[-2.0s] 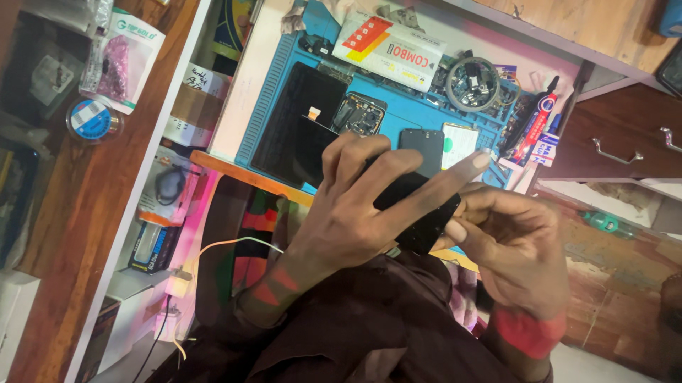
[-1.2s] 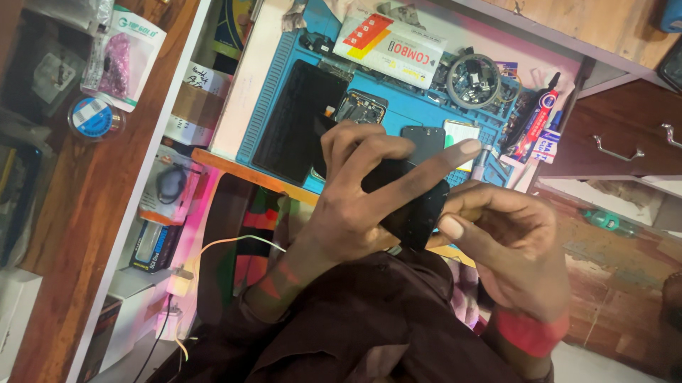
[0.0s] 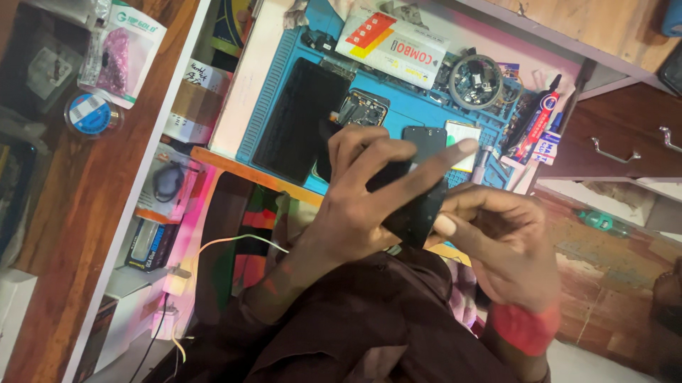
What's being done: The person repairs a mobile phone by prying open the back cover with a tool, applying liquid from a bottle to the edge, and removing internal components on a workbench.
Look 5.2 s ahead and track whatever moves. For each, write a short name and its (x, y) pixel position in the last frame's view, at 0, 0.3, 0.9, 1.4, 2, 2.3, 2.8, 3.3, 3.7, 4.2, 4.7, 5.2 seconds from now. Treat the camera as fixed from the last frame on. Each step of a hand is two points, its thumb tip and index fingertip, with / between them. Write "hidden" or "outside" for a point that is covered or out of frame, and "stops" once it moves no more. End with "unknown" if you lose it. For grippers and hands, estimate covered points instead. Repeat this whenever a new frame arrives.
phone display panel with black front and green back: (384, 183) (374, 175) (373, 175) (387, 183) (375, 176) (368, 170) (367, 168) (373, 169) (365, 166) (362, 166) (373, 167) (359, 163)
left hand: (458, 218)/(465, 148) (450, 216)/(450, 140) (449, 200)/(456, 136) (456, 213)/(466, 150) (444, 215)/(447, 139) (409, 205)/(446, 145) (426, 201)/(442, 141) (424, 206)/(447, 149) (419, 207)/(433, 138) (411, 193)/(441, 139) (417, 178)/(451, 152) (408, 174)/(400, 104)
right hand: (445, 225)/(440, 209) (439, 228)/(434, 218) (435, 225)/(431, 213) (441, 225)/(437, 214) (436, 220)/(432, 211) (422, 211)/(421, 210) (426, 204)/(417, 204) (436, 210)/(409, 207) (417, 218)/(414, 206) (418, 209)/(408, 208) (428, 219)/(402, 199) (483, 189)/(495, 174)

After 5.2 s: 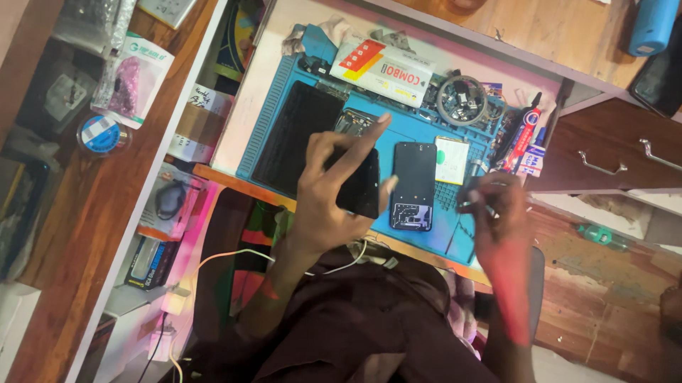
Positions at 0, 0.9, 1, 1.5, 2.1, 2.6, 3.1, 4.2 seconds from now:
phone display panel with black front and green back: (350, 173) (370, 188) (367, 188) (363, 182) (362, 183) (362, 183) stops
left hand: (395, 183)/(384, 118) (414, 216)/(423, 160) (412, 215)/(425, 167) (394, 203)/(428, 195) (375, 198)/(418, 201) (388, 213)/(419, 206) (381, 208)/(411, 208) (380, 199)/(389, 198)
right hand: (470, 197)/(480, 182) (424, 222)/(433, 207) (414, 223)/(424, 213) (419, 217)/(423, 206) (419, 216)/(414, 201) (425, 220)/(418, 203) (412, 218)/(418, 204) (407, 212)/(417, 206)

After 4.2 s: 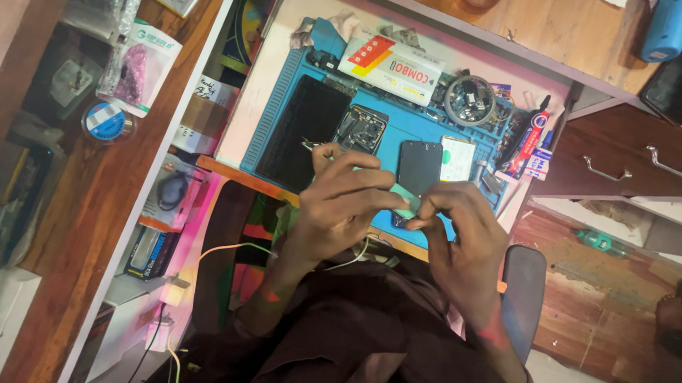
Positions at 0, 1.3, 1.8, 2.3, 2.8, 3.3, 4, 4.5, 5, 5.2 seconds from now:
phone display panel with black front and green back: (367, 181) (377, 180) (377, 180) (371, 177) (372, 181) (367, 180) (370, 177) (369, 174) (371, 175) (367, 167)
left hand: (390, 199)/(400, 198) (404, 238)/(417, 223) (402, 227)/(419, 220) (405, 244)/(416, 229) (403, 246)/(415, 236) (408, 250)/(412, 243) (408, 246)/(411, 239) (408, 242)/(411, 238) (412, 236)/(415, 231) (401, 227)/(409, 216)
right hand: (416, 213)/(427, 207) (429, 222)/(436, 218) (426, 219)/(434, 217) (439, 214)/(446, 222) (442, 220)/(443, 220) (438, 208)/(460, 219) (449, 212)/(444, 214) (426, 214)/(441, 224) (434, 213)/(436, 217) (423, 216)/(424, 205)

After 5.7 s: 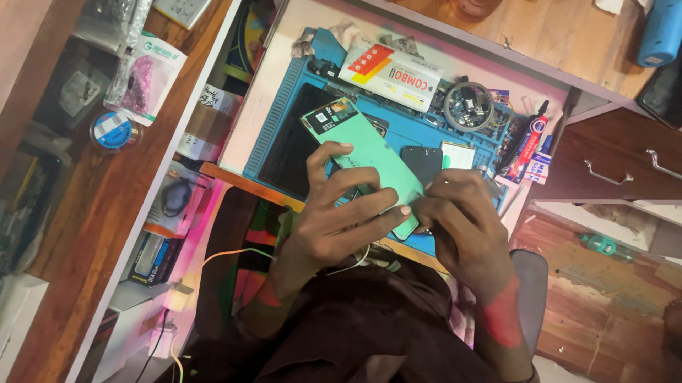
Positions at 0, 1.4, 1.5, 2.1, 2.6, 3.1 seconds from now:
phone display panel with black front and green back: (369, 167) (371, 185) (380, 199) (405, 216) (403, 214) (396, 210)
left hand: (400, 221)/(404, 211) (387, 175)/(380, 154) (390, 182)/(379, 146) (431, 200)/(431, 179) (428, 204)/(429, 190) (421, 193)/(419, 182)
right hand: (419, 214)/(419, 203) (468, 203)/(468, 200) (464, 208)/(466, 201) (450, 202)/(460, 191) (437, 204)/(452, 191) (438, 197)/(438, 187)

